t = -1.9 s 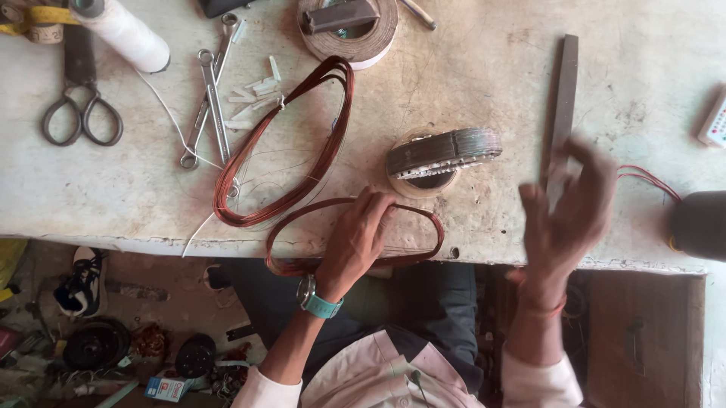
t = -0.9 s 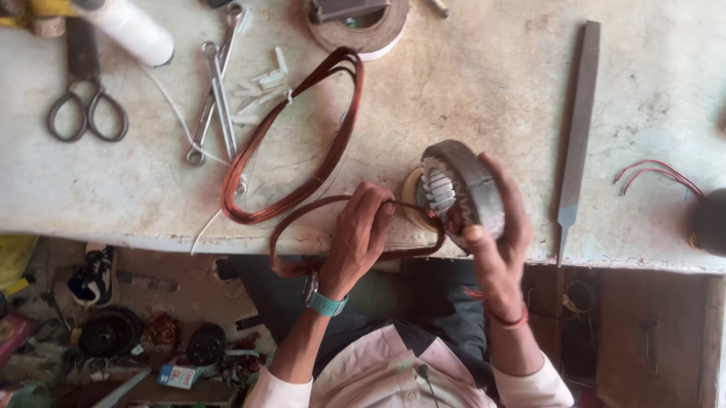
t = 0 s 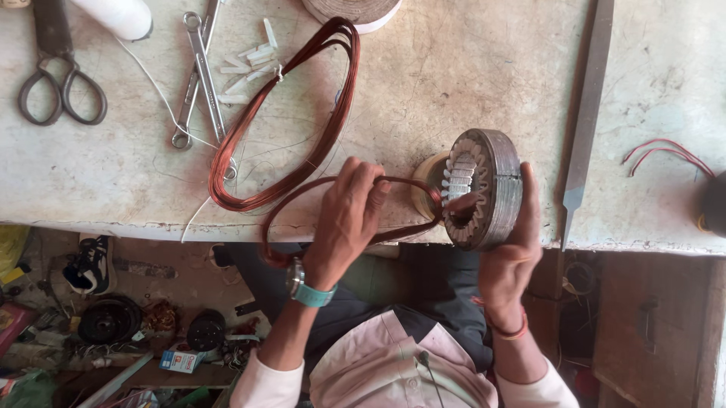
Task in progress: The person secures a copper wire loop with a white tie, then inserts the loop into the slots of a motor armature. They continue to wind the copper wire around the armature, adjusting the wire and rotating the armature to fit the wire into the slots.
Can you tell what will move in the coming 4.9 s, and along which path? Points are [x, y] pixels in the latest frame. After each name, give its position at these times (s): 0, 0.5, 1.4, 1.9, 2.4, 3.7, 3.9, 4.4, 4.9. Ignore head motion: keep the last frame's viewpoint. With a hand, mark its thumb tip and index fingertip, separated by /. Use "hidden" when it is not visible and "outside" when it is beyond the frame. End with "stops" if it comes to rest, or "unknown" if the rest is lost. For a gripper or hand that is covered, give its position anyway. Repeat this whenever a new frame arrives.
small copper wire loop: [352, 218] [348, 193] [336, 217] [342, 228] [346, 237] [366, 252] [363, 252] [364, 251] [359, 246]
large copper wire coil bundle: [286, 116] [286, 116] [286, 116] [286, 116] [286, 116] [286, 116] [289, 113] [278, 101] [247, 88]
left hand: [390, 180]/[381, 174] [392, 165]/[389, 149] [377, 196]/[356, 199] [405, 224]/[397, 208] [303, 216]/[306, 193] [269, 161]/[246, 119] [291, 194]/[280, 157] [269, 176]/[265, 156] [248, 171]/[246, 143]
right hand: [519, 243]/[530, 170] [479, 206]/[482, 197] [535, 231]/[526, 229] [423, 273]/[417, 237] [440, 258]/[423, 269] [469, 266]/[450, 277] [467, 262]/[449, 274] stops

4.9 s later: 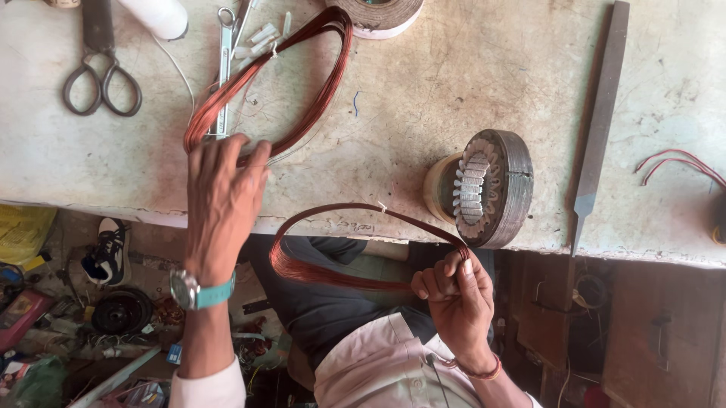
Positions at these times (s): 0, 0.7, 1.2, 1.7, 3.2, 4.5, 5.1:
small copper wire loop: [369, 246] [363, 237] [362, 218] [369, 176] [379, 195] [389, 205] [384, 202]
left hand: [265, 168]/[265, 141] [425, 237]/[446, 217] [422, 204]/[430, 197] [451, 160]/[447, 159] [451, 176]/[456, 167] [440, 173]/[449, 163] [428, 172]/[450, 162]
right hand: [470, 264]/[451, 275] [465, 264]/[443, 274] [454, 240]/[422, 253] [524, 219]/[522, 215] [491, 191]/[522, 177] [497, 182]/[509, 175] [496, 184]/[501, 186]

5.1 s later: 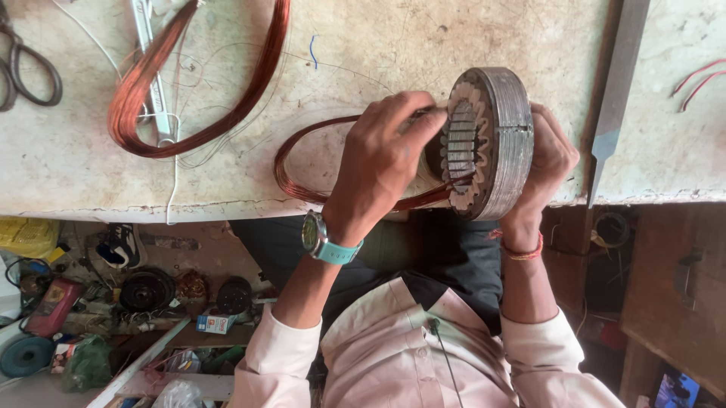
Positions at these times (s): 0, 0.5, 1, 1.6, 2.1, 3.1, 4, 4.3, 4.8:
small copper wire loop: [374, 162] [357, 149] [354, 141] [363, 120] [360, 112] [362, 115] [354, 113] stops
left hand: [420, 123]/[443, 108] [445, 200]/[448, 164] [438, 202]/[446, 169] [417, 161]/[423, 148] [410, 155]/[402, 149] [446, 160]/[450, 138] [430, 158]/[435, 141] [424, 164]/[436, 147] [422, 156]/[439, 137]
right hand: [501, 126]/[506, 128] [494, 173]/[496, 134] [494, 170]/[488, 144] [494, 155]/[494, 134] [493, 146]/[497, 131] [493, 152]/[497, 131] [484, 157]/[486, 139] [487, 153]/[488, 135] [489, 150]/[495, 145]

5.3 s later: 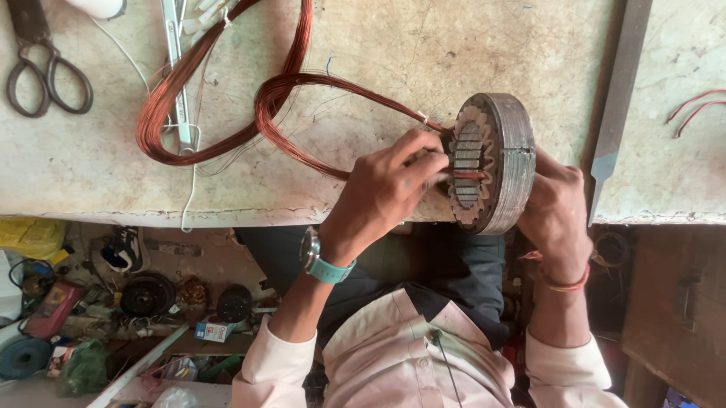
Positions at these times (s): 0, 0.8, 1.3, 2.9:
left hand: [437, 175]/[440, 161] [446, 168]/[445, 159] [414, 179]/[437, 166] [436, 146]/[444, 133]
right hand: [496, 171]/[502, 176] [497, 173]/[501, 163] [490, 168]/[497, 153] [533, 151]/[507, 129]

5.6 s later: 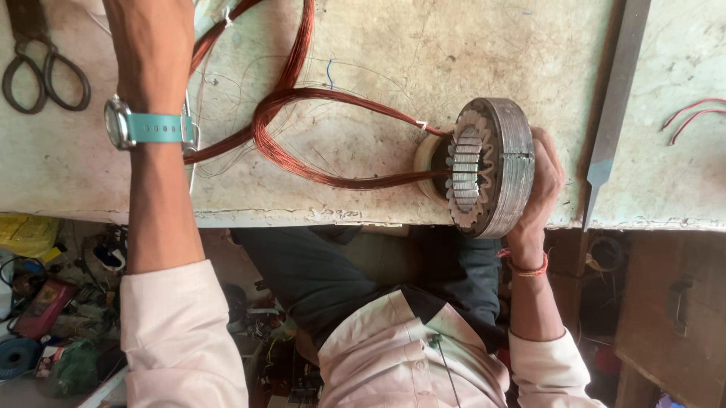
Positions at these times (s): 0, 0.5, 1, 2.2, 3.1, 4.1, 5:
right hand: [507, 155]/[509, 137] [510, 159]/[510, 139] [502, 157]/[507, 140] [643, 113]/[592, 94] [511, 169]/[514, 149] [513, 172]/[544, 138] [506, 164]/[512, 159]

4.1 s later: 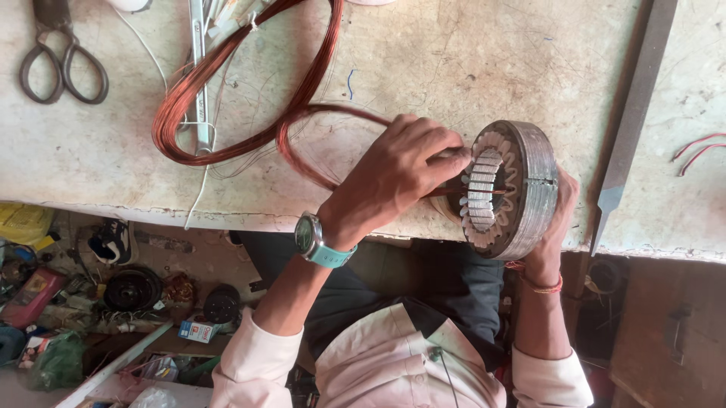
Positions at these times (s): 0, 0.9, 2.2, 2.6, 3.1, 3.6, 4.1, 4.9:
slotted metal motor stator ring: [509, 189] [509, 193] [444, 198] [470, 198] [515, 192] [540, 189] [542, 185] [511, 191]
small copper wire loop: [377, 153] [375, 158] [333, 172] [338, 171] [360, 162] [372, 159] [376, 156] [371, 161]
left hand: [437, 166]/[462, 157] [462, 164]/[466, 150] [409, 165]/[411, 153] [428, 166]/[429, 154] [466, 166]/[463, 153] [484, 163]/[479, 153] [476, 157]/[485, 146] [473, 158]/[464, 152]
right hand: [519, 190]/[552, 159] [515, 183]/[520, 178] [457, 173]/[456, 156] [481, 173]/[477, 167] [540, 174]/[525, 145] [554, 164]/[551, 145] [559, 166]/[550, 138] [514, 180]/[538, 146]

